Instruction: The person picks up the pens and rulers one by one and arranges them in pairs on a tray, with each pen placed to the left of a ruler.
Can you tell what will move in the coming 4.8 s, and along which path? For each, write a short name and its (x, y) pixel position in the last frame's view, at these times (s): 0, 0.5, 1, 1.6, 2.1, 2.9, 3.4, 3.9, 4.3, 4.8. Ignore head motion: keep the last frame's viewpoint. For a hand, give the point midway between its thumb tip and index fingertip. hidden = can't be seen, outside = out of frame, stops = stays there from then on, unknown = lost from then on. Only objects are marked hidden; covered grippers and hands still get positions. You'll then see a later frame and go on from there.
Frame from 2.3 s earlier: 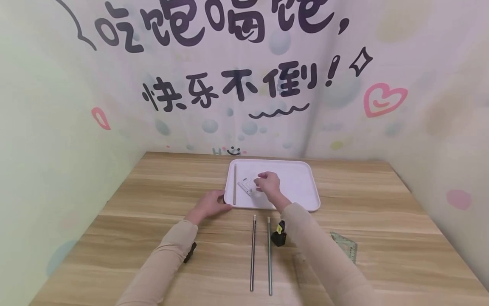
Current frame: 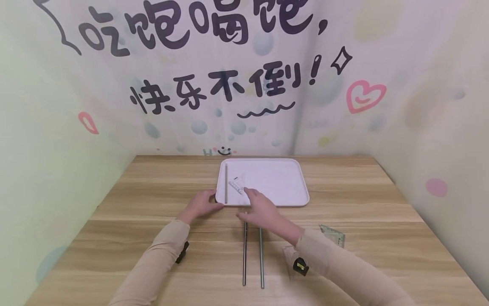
right hand: (240, 200) (241, 214) (240, 227) (240, 244) (240, 262) (247, 275) stops

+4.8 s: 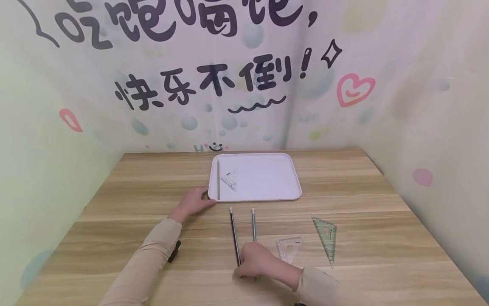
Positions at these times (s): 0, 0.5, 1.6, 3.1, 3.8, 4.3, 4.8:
black pencil: (235, 241) (235, 240) (235, 243) (233, 244) (237, 236) (236, 230) (238, 224)
right hand: (241, 275) (243, 272) (244, 275) (244, 275) (246, 266) (245, 258) (246, 251)

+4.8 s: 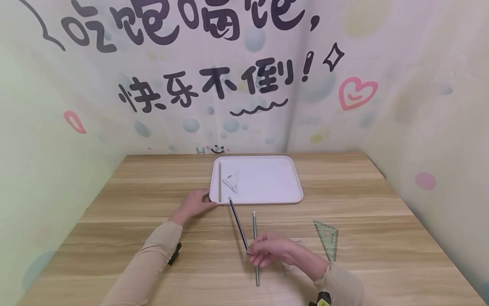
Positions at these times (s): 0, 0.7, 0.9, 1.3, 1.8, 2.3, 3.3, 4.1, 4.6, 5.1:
black pencil: (239, 226) (238, 224) (239, 224) (239, 220) (241, 216) (243, 212) (244, 206) (247, 202) (248, 199) (247, 197)
right hand: (247, 254) (246, 252) (246, 251) (246, 248) (247, 243) (248, 238) (247, 231) (249, 225) (250, 222) (248, 220)

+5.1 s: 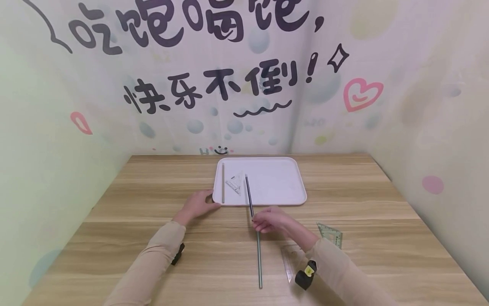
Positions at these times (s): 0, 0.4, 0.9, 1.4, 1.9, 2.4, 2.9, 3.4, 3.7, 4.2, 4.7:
black pencil: (250, 198) (249, 197) (250, 193) (250, 193) (252, 189) (251, 187) (249, 183) stops
right hand: (251, 222) (250, 219) (251, 215) (251, 213) (252, 209) (251, 206) (250, 202) stops

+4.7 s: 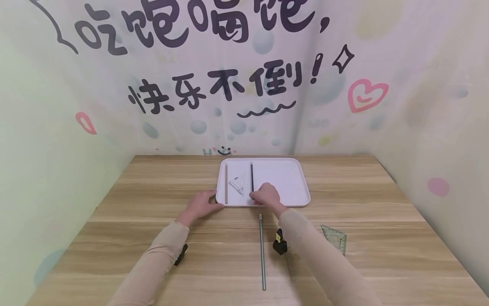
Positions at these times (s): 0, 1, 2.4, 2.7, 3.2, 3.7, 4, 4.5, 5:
right hand: (254, 199) (253, 199) (247, 206) (244, 205) (242, 210) (243, 218) (248, 222) (258, 224) (267, 229)

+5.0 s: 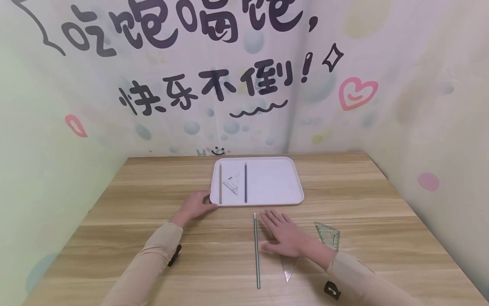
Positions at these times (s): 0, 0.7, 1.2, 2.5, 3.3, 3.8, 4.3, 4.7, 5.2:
pinkish clear triangle ruler: (289, 259) (289, 259) (289, 257) (289, 257) (289, 251) (288, 241) (285, 229) (281, 225) (276, 222)
right hand: (260, 228) (269, 236) (279, 245) (284, 254) (292, 249) (291, 240) (286, 231) (282, 226) (277, 221)

